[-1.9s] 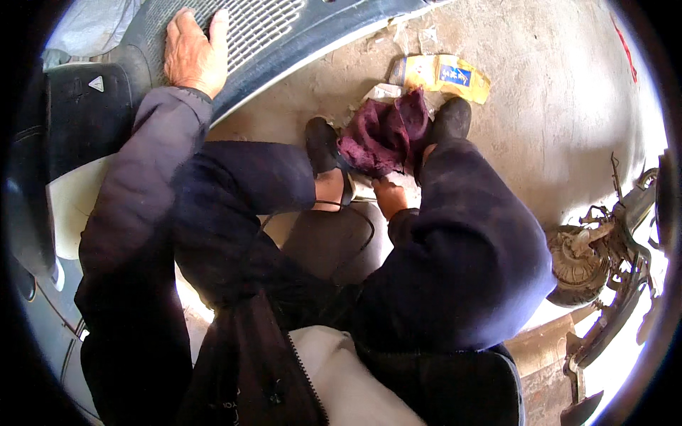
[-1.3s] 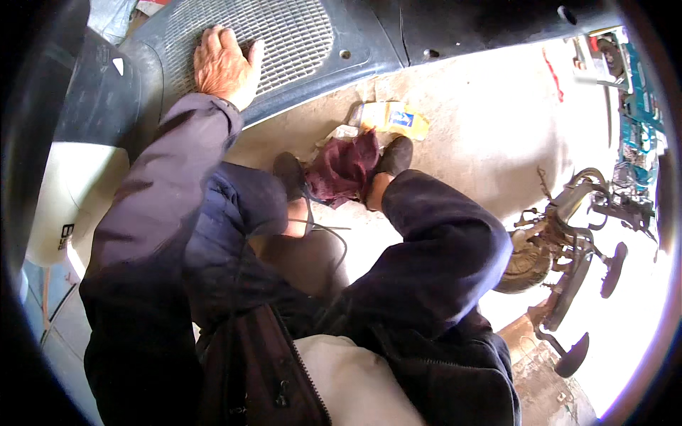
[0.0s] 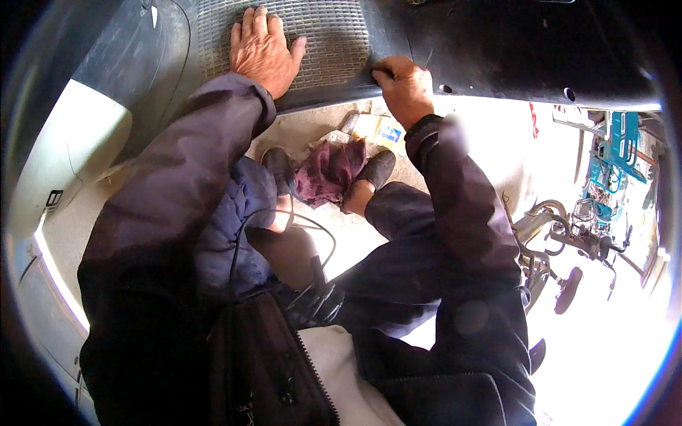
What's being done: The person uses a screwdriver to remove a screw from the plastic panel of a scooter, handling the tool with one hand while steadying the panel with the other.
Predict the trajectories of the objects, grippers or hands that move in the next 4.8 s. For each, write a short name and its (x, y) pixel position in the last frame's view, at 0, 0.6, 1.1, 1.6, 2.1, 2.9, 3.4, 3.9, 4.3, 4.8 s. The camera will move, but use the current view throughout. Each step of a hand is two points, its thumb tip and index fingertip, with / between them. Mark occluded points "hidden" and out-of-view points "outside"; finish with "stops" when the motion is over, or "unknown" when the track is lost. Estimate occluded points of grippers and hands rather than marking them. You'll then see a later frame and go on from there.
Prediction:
right hand: (375, 72)/(376, 65) (369, 75)/(370, 70) (373, 74)/(373, 67) (376, 73)/(378, 67) (377, 74)/(375, 68) (390, 68)/(389, 61) (388, 89)/(387, 84) (378, 69)/(378, 65) (374, 70)/(374, 64) (374, 74)/(373, 66)

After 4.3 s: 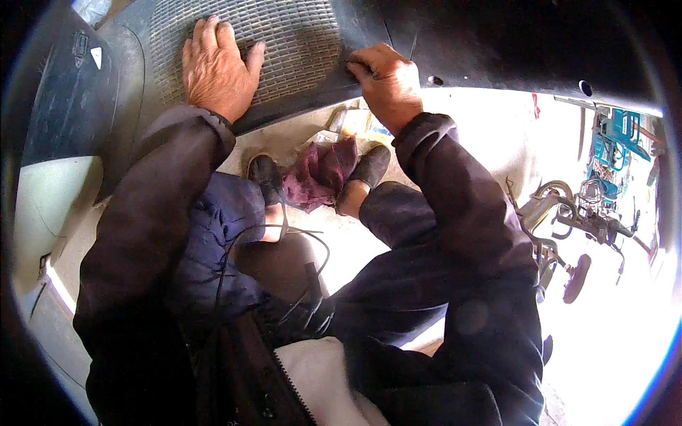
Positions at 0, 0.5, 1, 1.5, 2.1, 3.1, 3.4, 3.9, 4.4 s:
left hand: (257, 44)/(224, 20) (258, 43)/(224, 21) (252, 49)/(235, 19) (260, 57)/(252, 17) (270, 59)/(254, 21) (267, 57)/(254, 19) (273, 60)/(255, 21) stops
right hand: (351, 66)/(351, 59) (352, 71)/(349, 61) (342, 165)/(340, 157) (370, 84)/(368, 76) (354, 72)/(353, 65) (344, 76)/(343, 69) (350, 75)/(349, 67) (353, 74)/(350, 65) (356, 83)/(353, 73)

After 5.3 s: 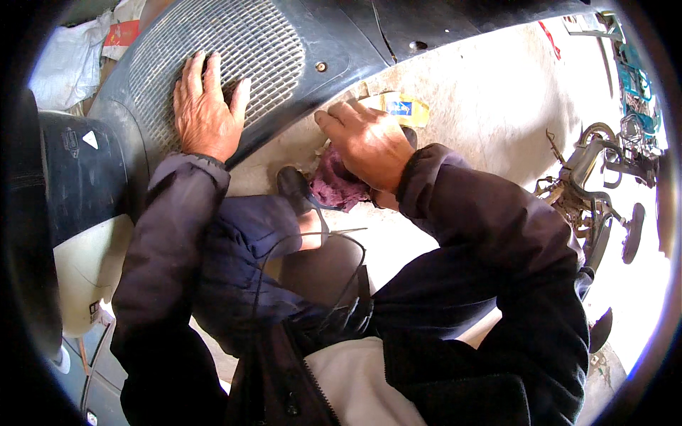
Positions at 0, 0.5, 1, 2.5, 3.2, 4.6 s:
yellow and black screwdriver: (340, 231) (340, 231) (340, 231) (340, 231) (390, 238) (578, 193)
left hand: (241, 80)/(216, 49) (239, 75)/(213, 46) (218, 75)/(198, 50) (218, 106)/(200, 77) (229, 101)/(199, 76) (249, 66)/(224, 43)
right hand: (342, 140)/(325, 120) (423, 136)/(423, 128) (507, 263)/(521, 248) (348, 240)/(347, 237) (385, 237)/(384, 239) (549, 163)/(571, 136)

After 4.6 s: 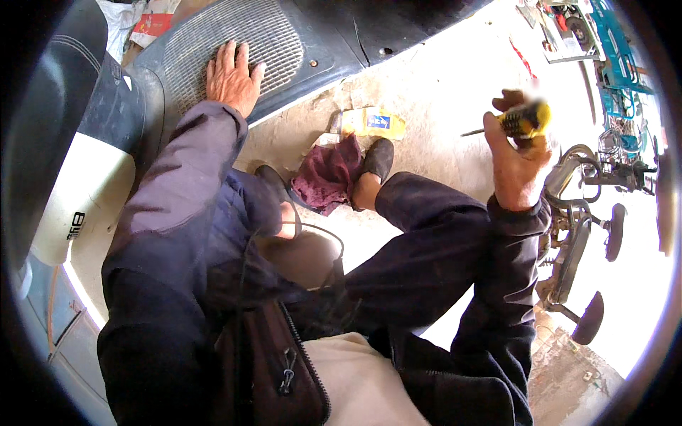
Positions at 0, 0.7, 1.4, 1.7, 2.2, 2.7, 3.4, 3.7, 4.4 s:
yellow and black screwdriver: (511, 124) (409, 37) (372, 25) (371, 25) (367, 27) stops
right hand: (487, 115)/(504, 93) (391, 31)/(408, 19) (374, 1)/outside outside (368, 6)/(385, 2) (363, 4)/outside (366, 8)/(385, 1) (358, 12)/outside (363, 14)/outside

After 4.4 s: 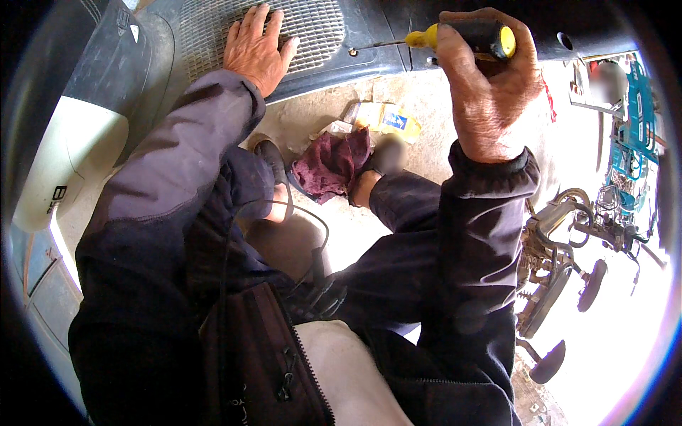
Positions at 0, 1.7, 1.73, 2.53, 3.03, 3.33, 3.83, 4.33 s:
yellow and black screwdriver: (432, 38) (428, 45) (428, 45) (425, 48) (384, 19) (390, 12) (406, 21) (417, 22)
right hand: (444, 28)/(464, 17) (440, 45)/(463, 23) (439, 45)/(463, 22) (432, 52)/(455, 24) outside outside outside outside

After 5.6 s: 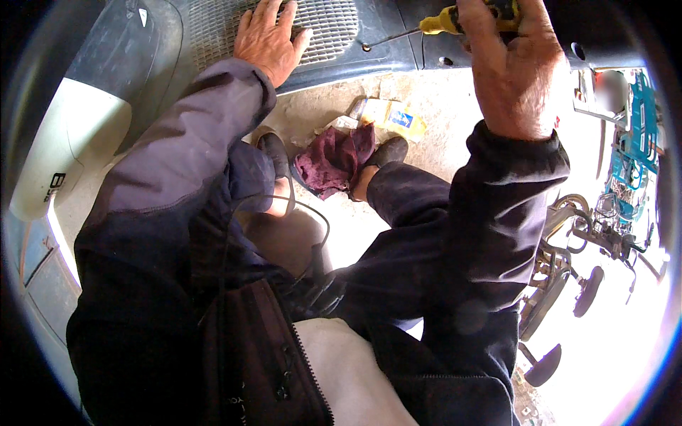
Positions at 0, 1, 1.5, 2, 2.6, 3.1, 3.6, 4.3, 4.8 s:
yellow and black screwdriver: (443, 22) (450, 28) (449, 29) (445, 27) (447, 31) (446, 26) (442, 33) stops
small metal screw: (367, 47) (376, 49) (376, 49) (374, 49) (378, 49) (373, 48) (380, 51) (374, 51) (381, 51)
right hand: outside (458, 1)/outside outside outside outside (467, 16)/outside (453, 19)/outside (462, 35)/(475, 1) (456, 24)/outside

